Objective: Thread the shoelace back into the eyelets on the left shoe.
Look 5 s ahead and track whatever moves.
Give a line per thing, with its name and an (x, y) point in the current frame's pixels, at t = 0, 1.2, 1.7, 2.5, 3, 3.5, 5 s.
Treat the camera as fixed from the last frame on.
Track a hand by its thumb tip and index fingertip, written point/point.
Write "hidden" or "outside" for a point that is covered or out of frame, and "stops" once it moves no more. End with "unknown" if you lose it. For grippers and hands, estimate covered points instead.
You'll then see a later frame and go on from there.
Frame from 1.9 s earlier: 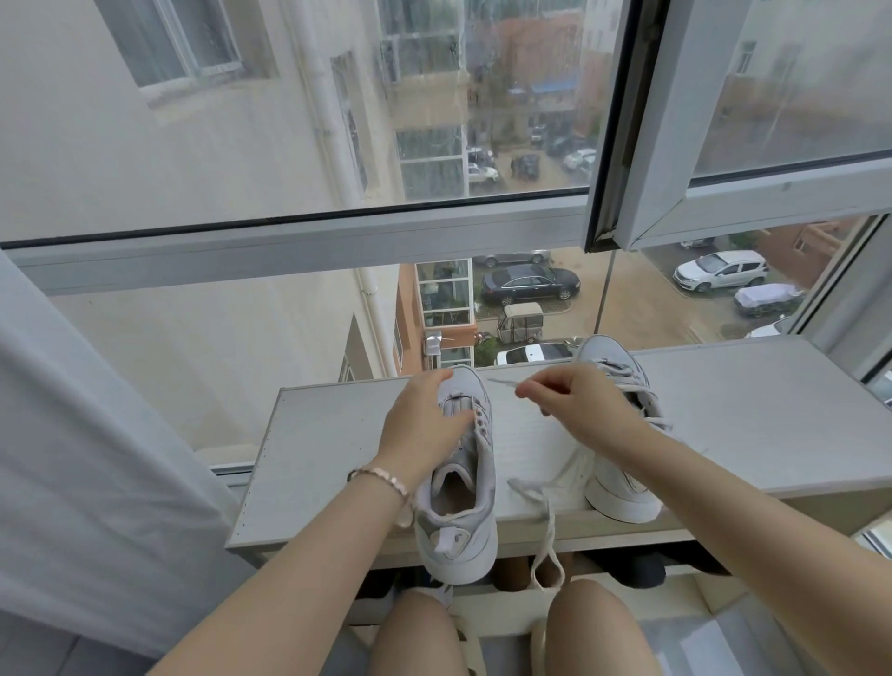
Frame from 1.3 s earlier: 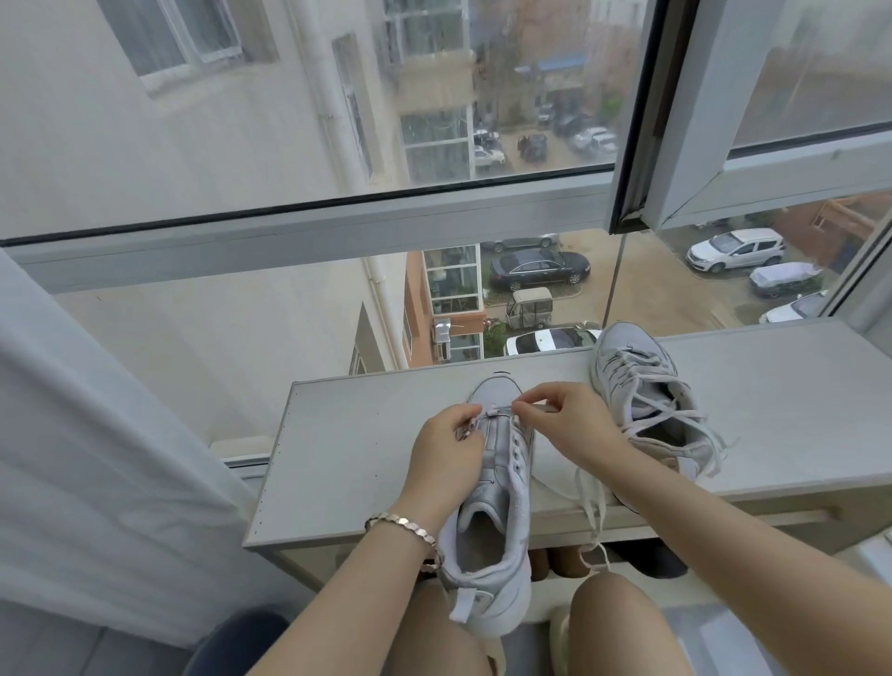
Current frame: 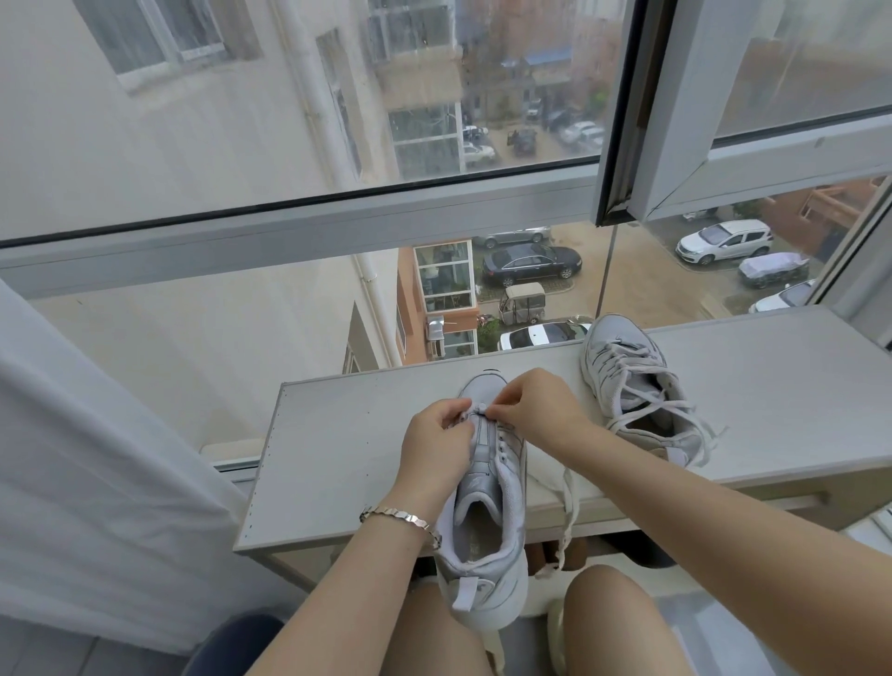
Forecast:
white and grey sneaker: (484, 502) (483, 500) (484, 498) (495, 464) stops
white shoelace: (564, 491) (564, 504) (414, 421) (505, 300) (487, 304) (496, 350) (491, 375)
left hand: (463, 417)/(469, 393) (446, 385)/(457, 393) (281, 396)/(292, 399) (447, 380)/(453, 386) (459, 282)/(476, 300) (495, 298)/(507, 284) (486, 326)/(488, 295)
right hand: (481, 403)/(489, 413) (482, 410)/(485, 404) (471, 410)/(485, 414) (563, 212)/(562, 264) (505, 278)/(549, 322) (515, 319)/(530, 357) (491, 340)/(479, 340)

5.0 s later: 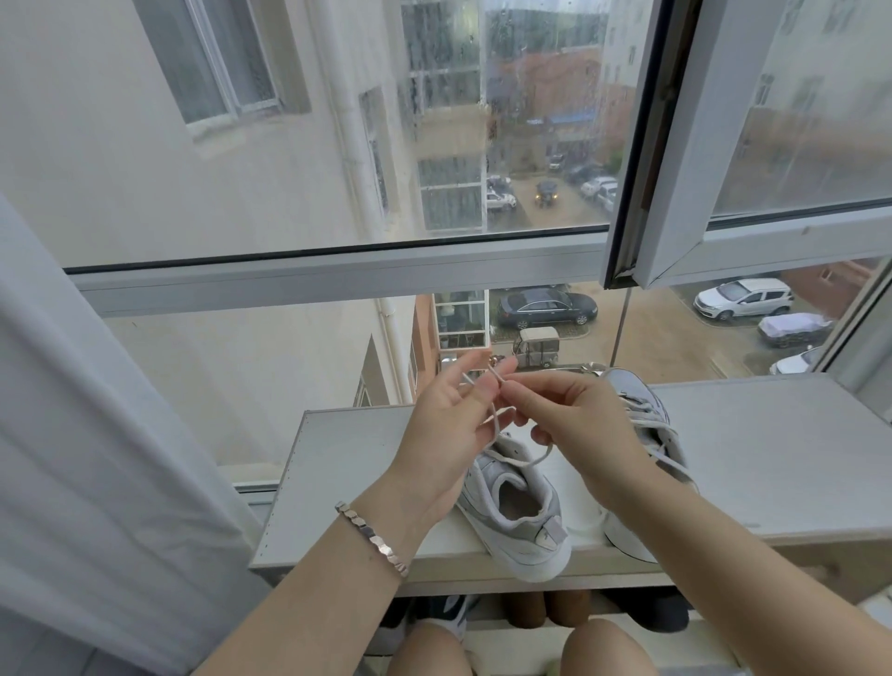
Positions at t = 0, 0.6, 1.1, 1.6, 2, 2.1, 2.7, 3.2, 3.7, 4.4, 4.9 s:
white and grey sneaker: (510, 502) (510, 502) (510, 502) (510, 502) (510, 502) (510, 502) (506, 489) (481, 504) (461, 517) stops
white shoelace: (502, 418) (501, 438) (514, 383) (481, 345) (454, 408) (453, 409) (507, 382) (575, 361) (525, 336) (474, 350) (469, 418)
left hand: (499, 375)/(503, 348) (502, 384)/(534, 370) (513, 365)/(541, 378) (471, 371)/(491, 387) (472, 352)/(493, 360) (475, 354)/(494, 357) (476, 461)/(461, 416) (452, 461)/(462, 415) (501, 327)/(524, 322) (465, 393)/(477, 405) (465, 382)/(482, 382)
right hand: (504, 387)/(492, 386) (488, 402)/(475, 415) (502, 323)/(485, 345) (521, 278)/(506, 294) (456, 383)/(444, 388) (456, 375)/(444, 380) (522, 333)/(507, 343) (665, 263)/(654, 269) (510, 277)/(492, 291) (500, 264)/(488, 287) (460, 399)/(448, 389)

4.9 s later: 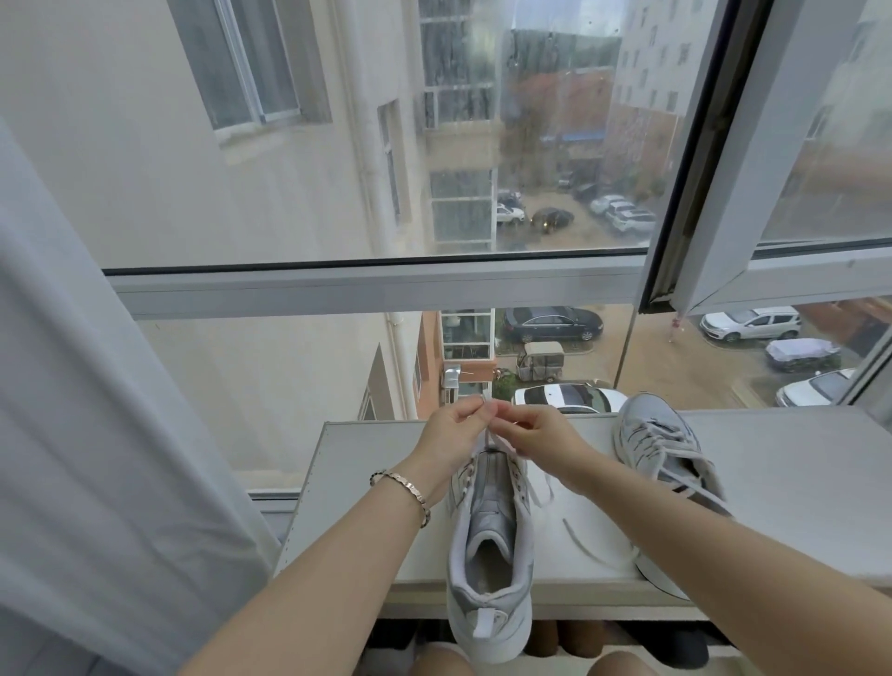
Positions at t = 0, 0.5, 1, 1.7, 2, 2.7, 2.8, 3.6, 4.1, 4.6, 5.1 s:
white and grey sneaker: (491, 544) (495, 539) (502, 546) (511, 548) (518, 552) (518, 552) (518, 552) (522, 551) (502, 558) stops
white shoelace: (499, 439) (510, 416) (537, 405) (592, 413) (623, 435) (535, 424) (526, 430) (555, 454) (552, 465) stops
left hand: (496, 402)/(514, 404) (495, 460)/(519, 453) (486, 459)/(511, 439) (506, 437)/(501, 460) (601, 411)/(602, 391) (460, 409)/(467, 430) (488, 386)/(489, 416) (544, 496)/(522, 512) (535, 507)/(531, 479) (528, 509)/(545, 467) (533, 517)/(537, 469)
right hand: (490, 419)/(477, 408) (511, 375)/(498, 391) (553, 335)/(541, 348) (645, 290)/(631, 312) (612, 353)/(590, 366) (668, 387)/(649, 399) (677, 376)/(629, 409) (589, 446)/(578, 472) (569, 475)/(553, 476) (573, 477)/(571, 478) (551, 479)/(547, 477)

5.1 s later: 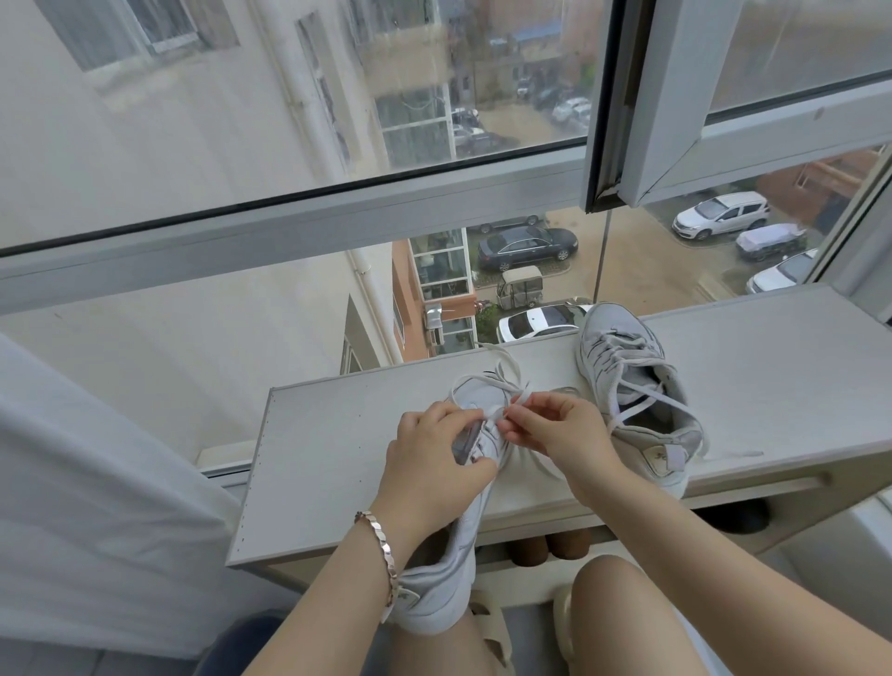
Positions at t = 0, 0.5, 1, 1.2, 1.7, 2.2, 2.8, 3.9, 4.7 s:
white shoelace: (507, 396) (503, 388) (503, 382) (499, 383) (498, 380) (504, 387) (505, 406) (498, 422) (493, 424)
left hand: (487, 454)/(492, 402) (485, 454)/(491, 401) (484, 455)/(492, 401) (487, 455)/(493, 401) (480, 446)/(483, 402) (476, 442)/(490, 398) (450, 415)/(449, 381) (458, 429)/(447, 384) (463, 426)/(472, 406)
right hand: (508, 410)/(503, 409) (497, 406)/(495, 403) (484, 414)/(489, 408) (485, 415)/(486, 411) (487, 441)/(475, 433) (486, 423)/(485, 424) (614, 288)/(591, 316) (533, 443)/(567, 470) (501, 418)/(519, 437)

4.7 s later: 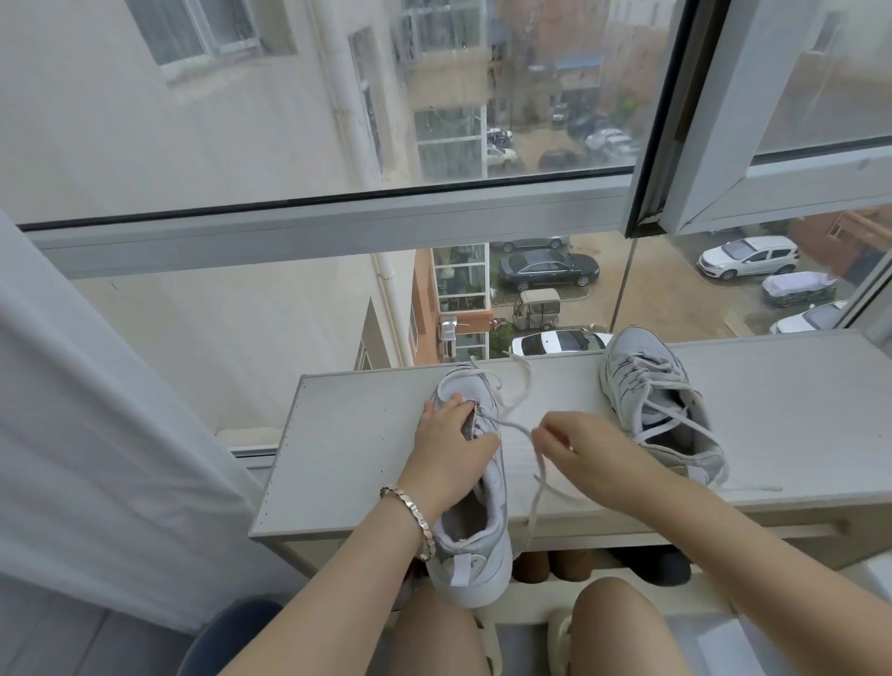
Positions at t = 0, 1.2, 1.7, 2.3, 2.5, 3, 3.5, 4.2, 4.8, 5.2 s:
white and grey sneaker: (470, 491) (481, 471) (481, 471) (481, 471) (481, 471) (482, 495) (486, 500) (487, 504) stops
white shoelace: (519, 429) (513, 405) (413, 415) (509, 385) (547, 395) (534, 435) (534, 455) (534, 460) (532, 463) (530, 469)
left hand: (488, 428)/(498, 410) (430, 382)/(434, 409) (415, 314)/(438, 308) (402, 308)/(409, 298) (478, 359)/(466, 376) (462, 438)/(475, 421) (481, 425)/(480, 397) (478, 431)/(477, 403) (479, 441)/(480, 412) (477, 450)/(475, 417)
right hand: (528, 424)/(542, 445) (528, 418)/(531, 431) (463, 405)/(450, 374) (573, 376)/(572, 412) (604, 322)/(617, 355) (557, 356)/(536, 367) (493, 391)/(490, 398) (484, 402)/(488, 401) (485, 407)/(493, 413) (475, 411)/(484, 412)

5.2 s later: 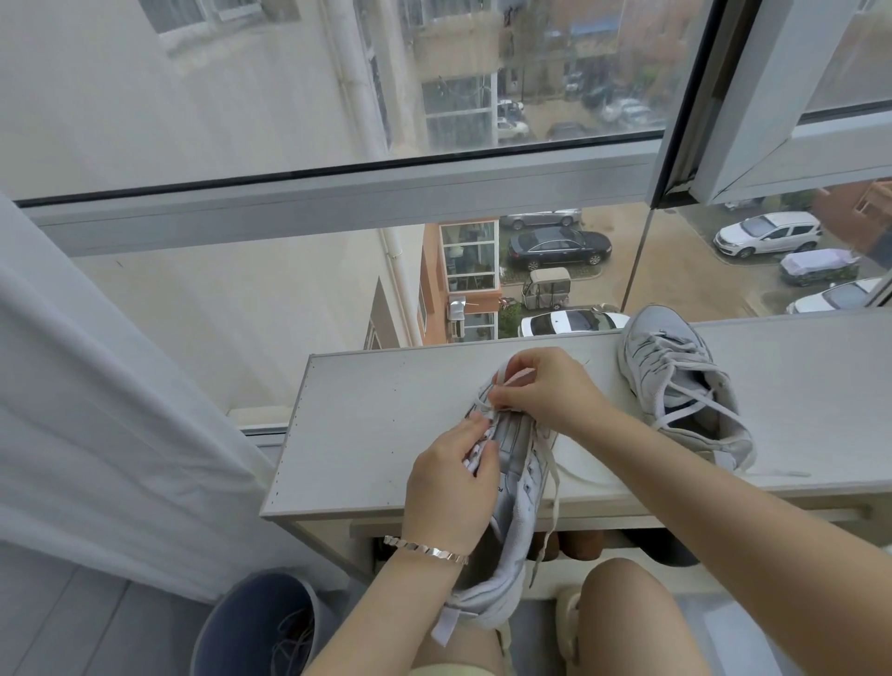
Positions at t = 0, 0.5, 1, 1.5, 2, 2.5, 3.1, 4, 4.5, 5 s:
white and grey sneaker: (502, 499) (501, 502) (504, 500) (503, 500) (497, 512) (495, 512) (499, 452) (520, 488) (497, 484) (497, 486)
white shoelace: (546, 453) (544, 441) (552, 456) (547, 453) (552, 456) (557, 450) (528, 410) (523, 397) (523, 416) (533, 431)
left hand: (491, 433)/(489, 399) (492, 422)/(491, 395) (493, 420)/(501, 403) (492, 421)/(504, 414) (493, 430)/(511, 420) (508, 436)/(521, 420) (446, 376)/(459, 384) (480, 396)/(497, 382) (448, 413)/(460, 401) (456, 410)/(467, 393)
right hand: (488, 393)/(498, 394) (497, 392)/(501, 399) (489, 401)/(492, 406) (495, 398)/(491, 402) (498, 411)/(474, 405) (504, 407)/(502, 412) (544, 403)/(531, 421) (521, 395)/(507, 418) (526, 380)/(525, 374) (512, 390)/(520, 427)

